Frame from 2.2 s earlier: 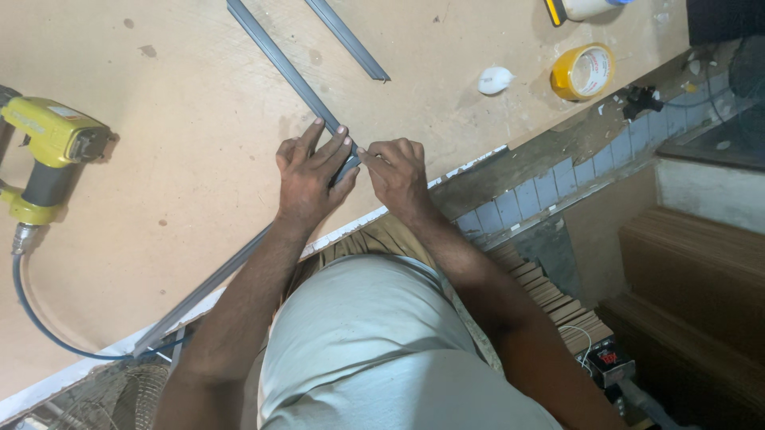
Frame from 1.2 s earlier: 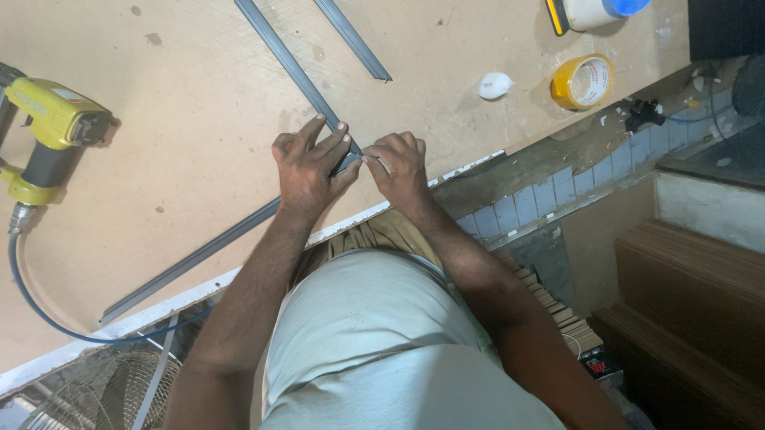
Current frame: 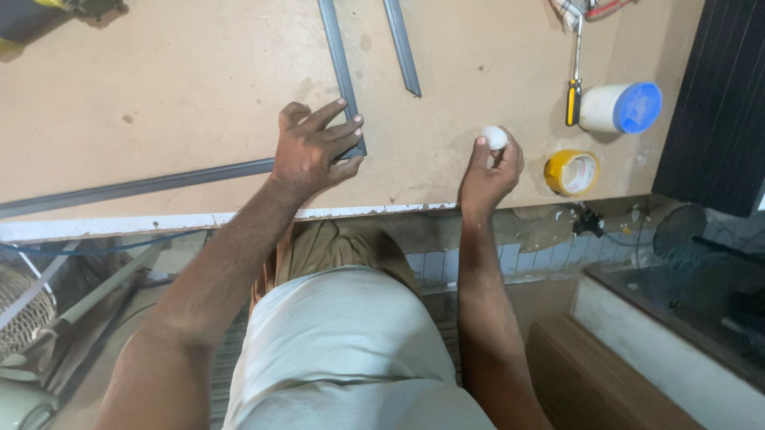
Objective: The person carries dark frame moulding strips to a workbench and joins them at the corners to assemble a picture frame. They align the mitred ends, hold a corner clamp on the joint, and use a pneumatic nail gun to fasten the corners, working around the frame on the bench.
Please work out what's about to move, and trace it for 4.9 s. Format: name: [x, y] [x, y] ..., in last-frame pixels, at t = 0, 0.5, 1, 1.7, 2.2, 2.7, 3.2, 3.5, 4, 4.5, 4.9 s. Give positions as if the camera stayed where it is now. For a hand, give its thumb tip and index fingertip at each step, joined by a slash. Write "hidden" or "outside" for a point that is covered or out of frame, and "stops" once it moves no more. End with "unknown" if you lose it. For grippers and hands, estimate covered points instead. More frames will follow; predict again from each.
small white glue bottle: [494, 137] [398, 170] [382, 167] [382, 169] [382, 166] [386, 168] [433, 160] [462, 144] stops
long dark moulding strip: [167, 182] [180, 178] [179, 178] [179, 178] [177, 177] [178, 178] [176, 179] [170, 181] [182, 180] [191, 176] [194, 174]
short dark moulding strip: [341, 68] [341, 67] [340, 65] [340, 66] [339, 65] [340, 65] [340, 65] [341, 62] [339, 54] [339, 50] [339, 47]
left hand: [362, 156]/[358, 135] [364, 158]/[356, 137] [365, 156]/[356, 134] [365, 156]/[357, 136] [365, 156]/[356, 136] [366, 158]/[357, 136] [366, 159]/[358, 138] [365, 156]/[361, 133] [369, 156]/[368, 129] [370, 158]/[368, 131] [372, 160]/[381, 127]
right hand: [482, 126]/[499, 117] [389, 177]/[397, 156] [375, 174]/[378, 157] [376, 175]/[381, 156] [375, 171]/[380, 154] [379, 175]/[386, 157] [420, 162]/[426, 144] [453, 140]/[471, 117] [363, 161]/[367, 141] [366, 150]/[368, 137] [369, 151]/[370, 139]

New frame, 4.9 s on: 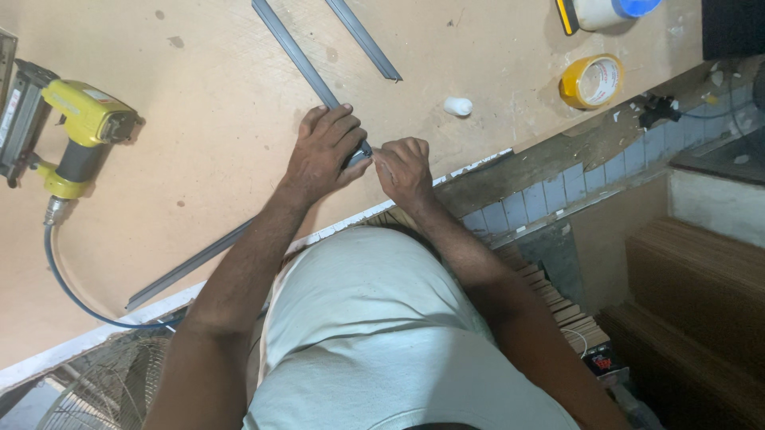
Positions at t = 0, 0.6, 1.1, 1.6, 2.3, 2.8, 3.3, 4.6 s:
long dark moulding strip: [239, 233] [218, 246] [224, 244] [216, 252] [220, 249] [210, 253] [190, 260] [184, 264]
short dark moulding strip: [308, 74] [303, 75] [289, 87] [269, 114] [284, 98] [277, 105] [275, 122] [274, 124]
left hand: [377, 160]/[372, 128] [373, 164]/[368, 137] [364, 183]/[355, 143] [337, 188]/[341, 149] [346, 185]/[347, 153] [340, 193]/[337, 166] [302, 214]/[285, 194] [320, 206]/[318, 172]
right hand: [371, 153]/[367, 143] [371, 156]/[368, 150] [369, 168]/[368, 144] [374, 166]/[374, 133] [350, 178]/[346, 172] [343, 192]/[338, 185] [330, 201]/[324, 195] [321, 202]/[316, 193]

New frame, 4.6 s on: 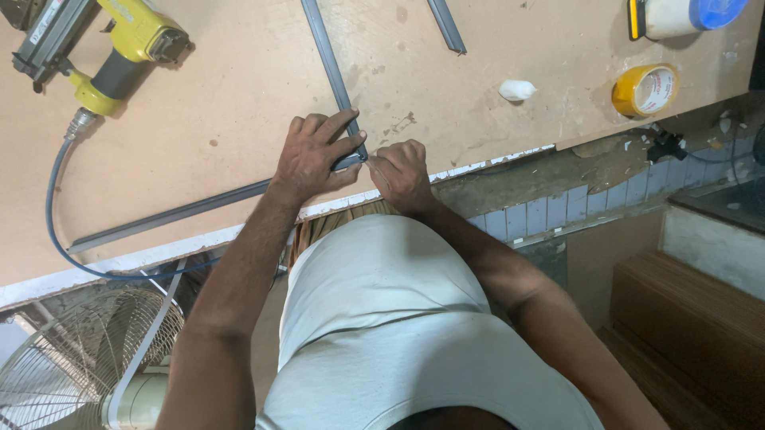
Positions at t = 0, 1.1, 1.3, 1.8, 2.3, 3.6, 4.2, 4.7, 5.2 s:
long dark moulding strip: [219, 201] [222, 202] [223, 202] [216, 204] [218, 204] [219, 214] [227, 213] [198, 232] [301, 315]
short dark moulding strip: [333, 72] [333, 72] [333, 71] [329, 71] [335, 74] [335, 74] [335, 74] [329, 63] [353, 86]
left hand: [364, 166]/[371, 130] [368, 167]/[373, 132] [370, 166]/[373, 132] [369, 166]/[372, 131] [375, 161]/[379, 140] [365, 179]/[358, 134] [357, 180]/[352, 167] [313, 194]/[291, 182] [305, 288]/[338, 235]
right hand: [365, 163]/[364, 152] [366, 164]/[364, 152] [364, 167]/[366, 151] [365, 167]/[364, 153] [366, 163]/[364, 154] [408, 181]/[418, 165] [406, 159]/[409, 141] [331, 124]/[342, 77] [373, 116]/[356, 94]

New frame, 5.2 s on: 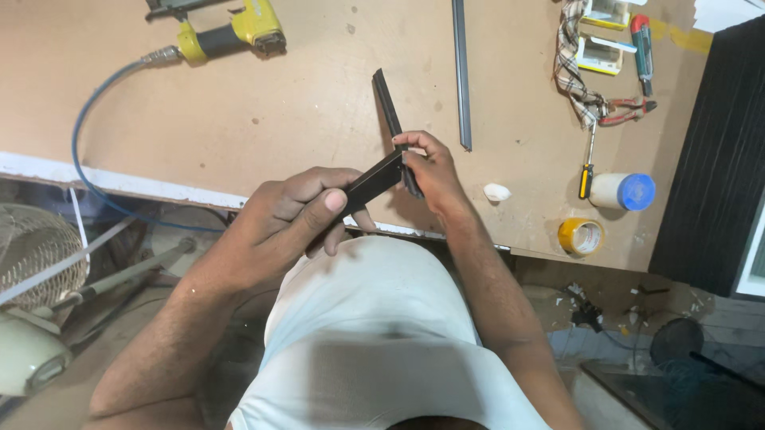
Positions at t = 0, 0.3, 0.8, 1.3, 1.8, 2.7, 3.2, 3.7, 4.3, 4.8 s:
long dark moulding strip: [313, 223] [334, 270] [373, 368] [415, 382] [420, 389] [411, 360] [399, 363] [395, 356] [401, 341] [468, 276]
short dark moulding strip: [393, 125] [459, 167] [530, 265] [561, 305] [564, 301] [567, 301] [548, 296] [547, 289] [534, 283] [538, 298]
left hand: [336, 195]/[365, 183] [376, 218]/[397, 200] [447, 263]/[458, 237] [485, 284]/[498, 261] [489, 288]/[503, 266] [499, 290]/[489, 283] [501, 284]/[482, 289] [506, 276]/[496, 270] [500, 277]/[485, 263] [490, 278]/[476, 262]
right hand: [398, 151]/[391, 133] [452, 187]/[444, 157] [534, 260]/[515, 239] [545, 276]/[525, 257] [543, 279]/[518, 257] [532, 293]/[512, 274] [516, 284]/[499, 273] [517, 276]/[498, 260] [509, 272]/[491, 269] [498, 262]/[478, 249]

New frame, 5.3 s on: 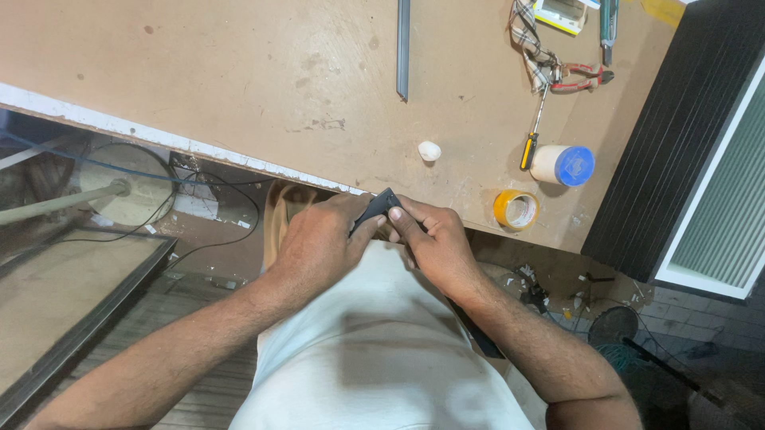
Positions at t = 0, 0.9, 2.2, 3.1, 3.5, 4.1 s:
long dark moulding strip: [360, 217] [245, 283] [48, 180] outside [88, 61] [449, 369]
short dark moulding strip: [440, 277] [440, 288] [341, 155] [248, 88] [325, 143] [533, 405]
left hand: [377, 224]/[370, 211] [377, 227]/[374, 204] [258, 147]/[274, 105] [181, 94]/[198, 40] [275, 154]/[306, 114] [501, 410]/[523, 382]
right hand: [393, 214]/[377, 203] [394, 218]/[375, 210] [307, 143]/[292, 94] [258, 108]/[238, 33] [324, 164]/[329, 106] [523, 407]/[544, 387]

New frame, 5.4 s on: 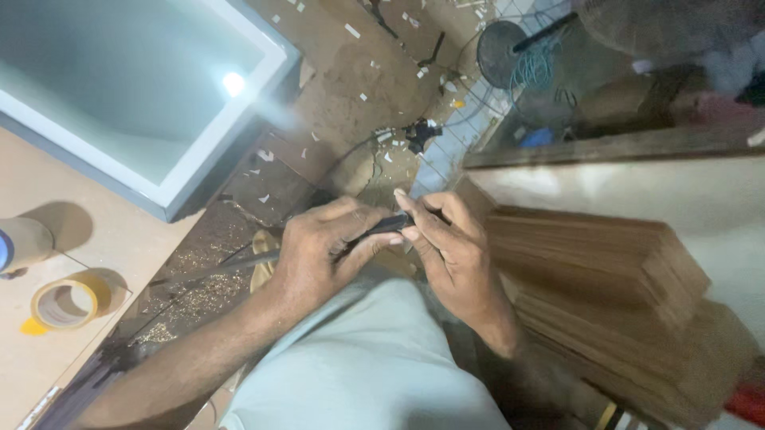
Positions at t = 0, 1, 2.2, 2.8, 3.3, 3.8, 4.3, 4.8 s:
long dark moulding strip: [265, 257] outside outside hidden hidden hidden hidden hidden
short dark moulding strip: [409, 220] outside outside hidden hidden hidden hidden outside
left hand: [393, 252]/[389, 223] outside outside outside unknown
right hand: [407, 232]/[401, 194] outside outside unknown

